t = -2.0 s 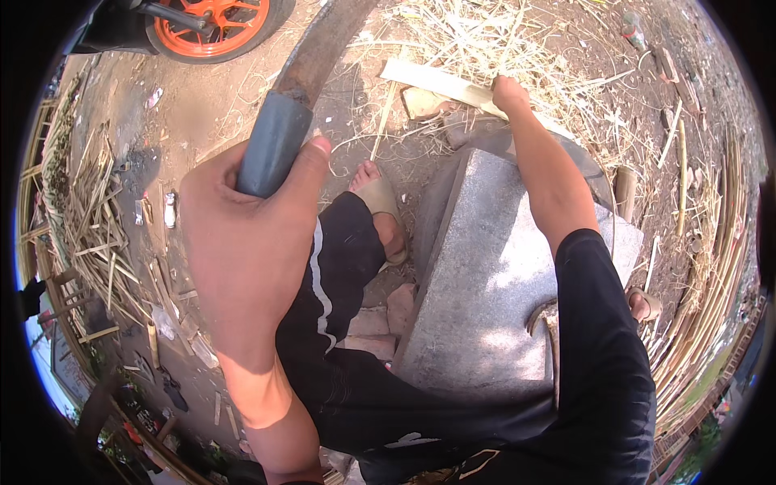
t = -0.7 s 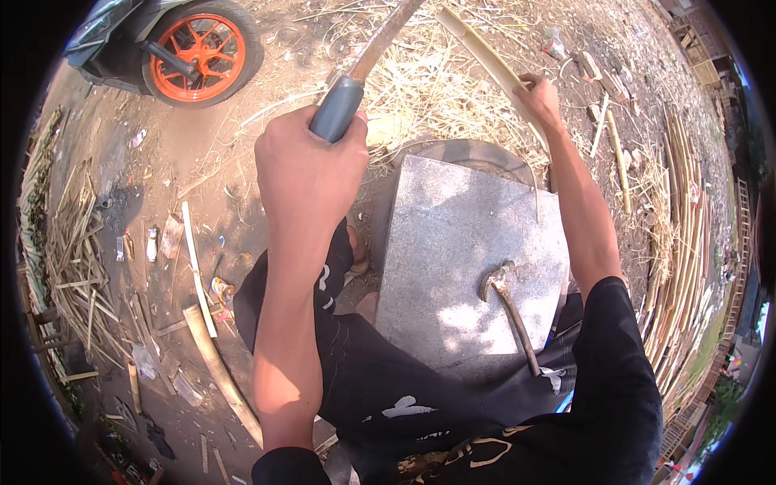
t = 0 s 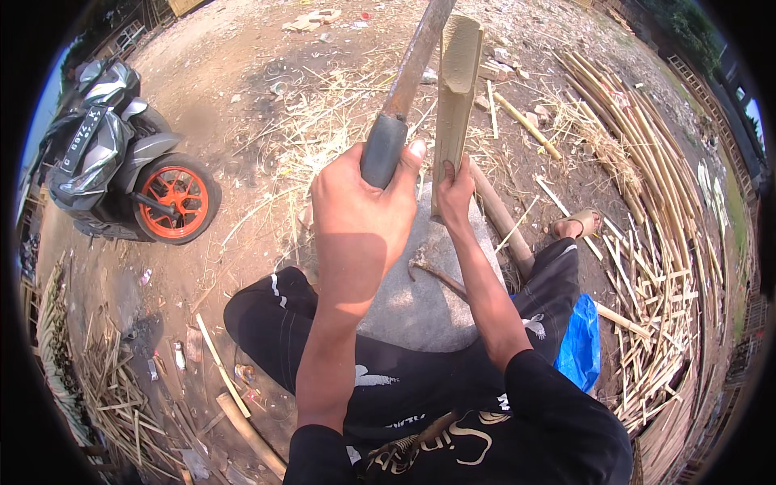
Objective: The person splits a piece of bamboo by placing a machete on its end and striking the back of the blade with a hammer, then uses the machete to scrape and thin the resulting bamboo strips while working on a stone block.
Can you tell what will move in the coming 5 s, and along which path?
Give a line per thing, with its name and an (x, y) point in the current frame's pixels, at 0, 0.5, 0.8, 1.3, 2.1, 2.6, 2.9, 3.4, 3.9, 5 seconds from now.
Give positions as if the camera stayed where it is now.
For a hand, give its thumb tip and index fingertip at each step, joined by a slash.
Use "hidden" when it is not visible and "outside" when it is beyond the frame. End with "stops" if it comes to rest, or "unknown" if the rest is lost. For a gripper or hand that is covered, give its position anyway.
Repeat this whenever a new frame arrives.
machete with dark grey handle: (401, 95) (413, 85) (419, 79) (425, 81) (439, 39) (450, 16) (444, 18) (438, 52) (484, 78) (469, 82)
rusty claw hammer: (443, 279) (443, 279) (443, 279) (443, 279) (458, 281) (688, 143) (642, 112) (554, 73) (583, 132) (581, 150)
long split bamboo piece: (453, 115) (443, 116) (448, 116) (443, 121) (477, 123) (467, 125) (462, 127) (461, 124) (495, 135) (482, 131)
left hand: (422, 149)/(397, 183) (420, 143)/(394, 176) (422, 136)/(395, 170) (428, 139)/(404, 163) (403, 73)/(372, 71) (370, 64)/(357, 52) (365, 60)/(354, 50) (364, 93)/(355, 82) (400, 104)/(383, 96) (403, 115)/(378, 110)
right hand: (448, 165)/(454, 154) (446, 171)/(448, 159) (449, 170)/(450, 159) (447, 174)/(448, 161) (486, 308)/(498, 307) (681, 229)/(657, 254) unknown

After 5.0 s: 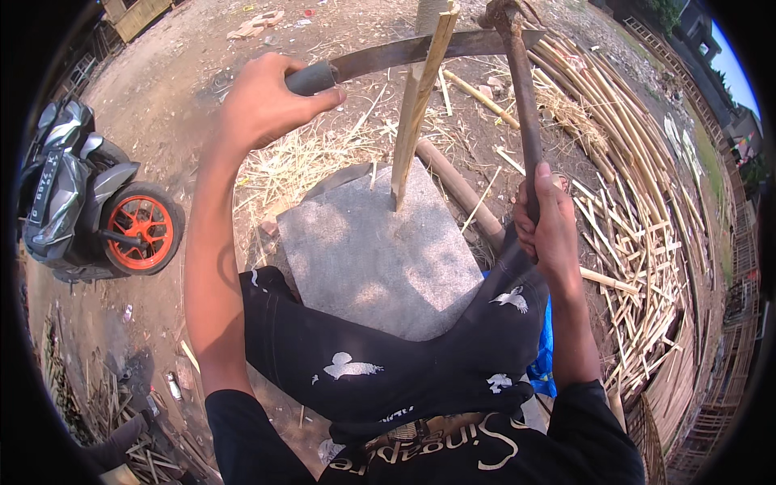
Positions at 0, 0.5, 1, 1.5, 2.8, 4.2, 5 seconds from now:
machete with dark grey handle: (394, 53) (406, 70) (398, 73) (377, 77) (366, 128) (376, 166) (379, 173)
rusty claw hammer: (525, 103) (646, 90) (722, 96) (686, 90) (517, 151) (481, 112) (506, 129)
long split bamboo piece: (416, 103) (423, 108) (416, 111) (400, 117) (383, 125) (391, 145) (395, 141)
left hand: (327, 100)/(302, 101) (304, 116)/(285, 118) (295, 123)/(275, 125) (286, 128)/(267, 122) (311, 185)/(303, 181) (332, 208)/(326, 203) (343, 209)/(339, 207)
right hand: (547, 164)/(529, 204) (668, 160)/(647, 192) (694, 161)/(663, 185) (667, 144)/(629, 172) (542, 215)/(521, 237) (519, 149)/(500, 185) (521, 158)/(496, 182)

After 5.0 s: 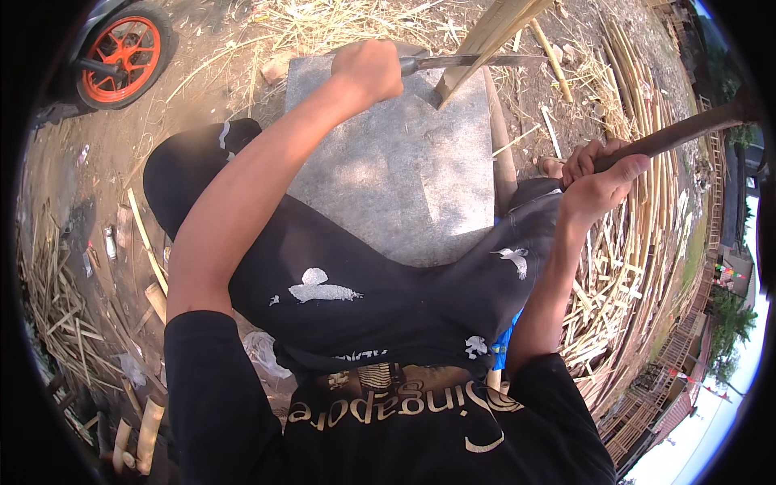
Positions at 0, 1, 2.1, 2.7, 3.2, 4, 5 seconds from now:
machete with dark grey handle: (449, 61) (436, 70) (448, 72) (450, 75) (435, 82) (425, 103) (436, 101)
rusty claw hammer: (679, 133) (504, 113) (499, 126) (589, 122) (482, 110) (520, 174) (689, 222)
long split bamboo piece: (487, 39) (517, 18) (494, 39) (482, 52) (480, 42) (495, 29) (481, 53)
left hand: (384, 78)/(378, 74) (384, 78)/(381, 75) (391, 73)/(390, 71) (395, 81)/(391, 72) (373, 90)/(361, 78) (375, 133)/(362, 137) (380, 138)/(370, 143)
right hand: (635, 151)/(589, 149) (507, 151)/(499, 186) (497, 158)/(488, 190) (552, 183)/(532, 204) (490, 160)/(484, 186) (492, 236)/(467, 246) (668, 235)/(611, 217)

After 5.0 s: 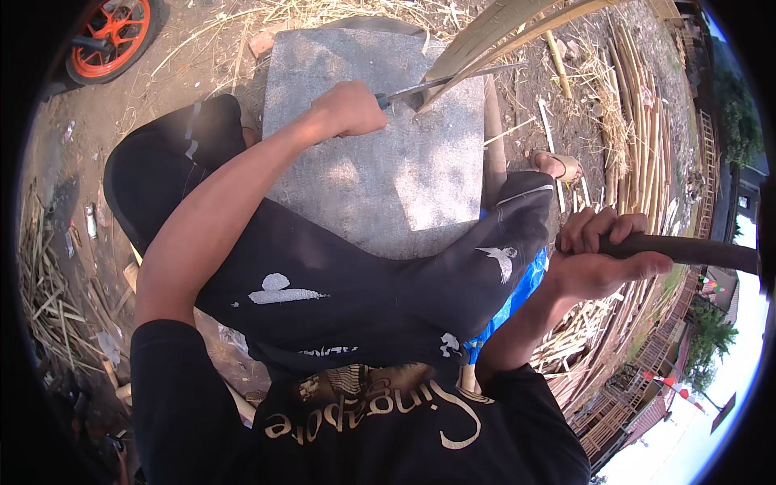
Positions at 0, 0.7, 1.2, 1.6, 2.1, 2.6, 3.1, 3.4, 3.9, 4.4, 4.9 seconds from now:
machete with dark grey handle: (430, 85) (428, 88) (423, 87) (421, 91) (421, 109) (422, 125) (414, 170) (392, 222) (385, 156) (383, 145) (414, 164)
rusty claw hammer: (691, 251) (514, 124) (673, 223) (589, 112) (514, 136) (479, 196) (472, 185) (467, 188) (453, 185) stops
long split bamboo piece: (485, 39) (485, 43) (468, 51) (480, 42) (296, 85) (346, 115) (406, 91) (404, 112) (386, 80) (388, 76) (394, 90)
split bamboo slat: hidden hidden hidden hidden (424, 53) (317, 19) stops
left hand: (366, 120)/(355, 125) (371, 118)/(362, 125) (363, 120)/(349, 124) (367, 118)/(355, 125) (374, 132)/(363, 132) (385, 169)/(375, 171) (425, 214)/(404, 221) (426, 284)/(402, 298) (423, 213)/(400, 231) (408, 201)/(399, 215) (423, 249)/(407, 263)
right hand: (668, 261)/(610, 232) (510, 169)/(487, 207) (655, 250)/(592, 223) (594, 181)/(542, 214) (523, 178)/(505, 219) (480, 222)/(465, 254) (460, 222)/(453, 245) (452, 223)/(452, 242) (455, 212)/(473, 206) (415, 196)/(427, 178) (423, 187)/(428, 175)

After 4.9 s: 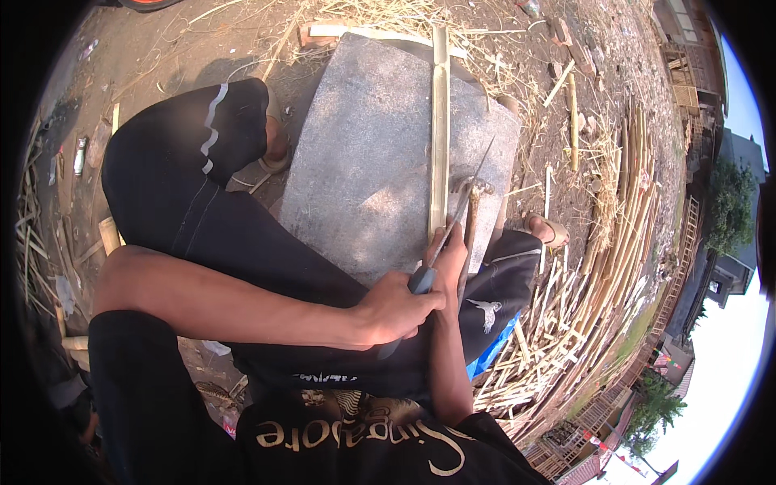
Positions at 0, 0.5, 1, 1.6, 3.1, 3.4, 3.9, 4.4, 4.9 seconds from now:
machete with dark grey handle: (453, 221) (465, 231) (450, 227) (458, 233) (463, 208) (459, 206) (488, 204) (437, 163) (446, 170)
long split bamboo piece: (440, 133) (439, 141) (440, 136) (442, 149) (403, 73) (406, 17) (404, 38) (443, 25) (504, 20)
left hand: (442, 301)/(425, 310) (438, 300)/(416, 304) (429, 293)/(400, 290) (427, 163)/(400, 150) outside outside outside outside unknown
right hand: (437, 233)/(444, 222) (470, 249)/(430, 246) (442, 273)/(399, 262) (452, 277)/(426, 276) (443, 255)/(432, 266) (448, 255)/(430, 254) (483, 256)/(449, 252) (403, 230)/(401, 239) (440, 220)/(406, 241)

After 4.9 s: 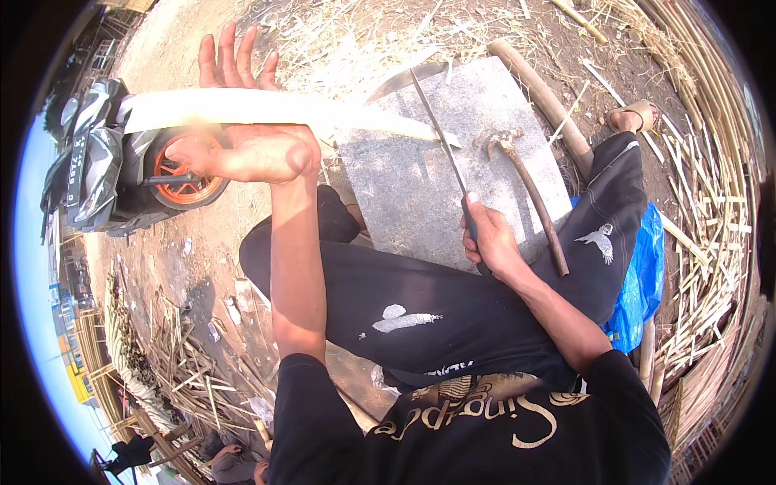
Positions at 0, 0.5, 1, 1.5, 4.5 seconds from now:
machete with dark grey handle: (449, 155) (454, 154) (457, 168) (434, 132) (445, 157)
long split bamboo piece: (285, 108) (279, 96) (322, 51) (329, 66) (273, 126)
left hand: (169, 178)/(207, 38) (86, 125)/(141, 28) unknown
right hand: (472, 193)/(467, 227) (479, 191)/(472, 230) (476, 191)/(480, 226) (468, 189)/(472, 225) (469, 189)/(483, 218)

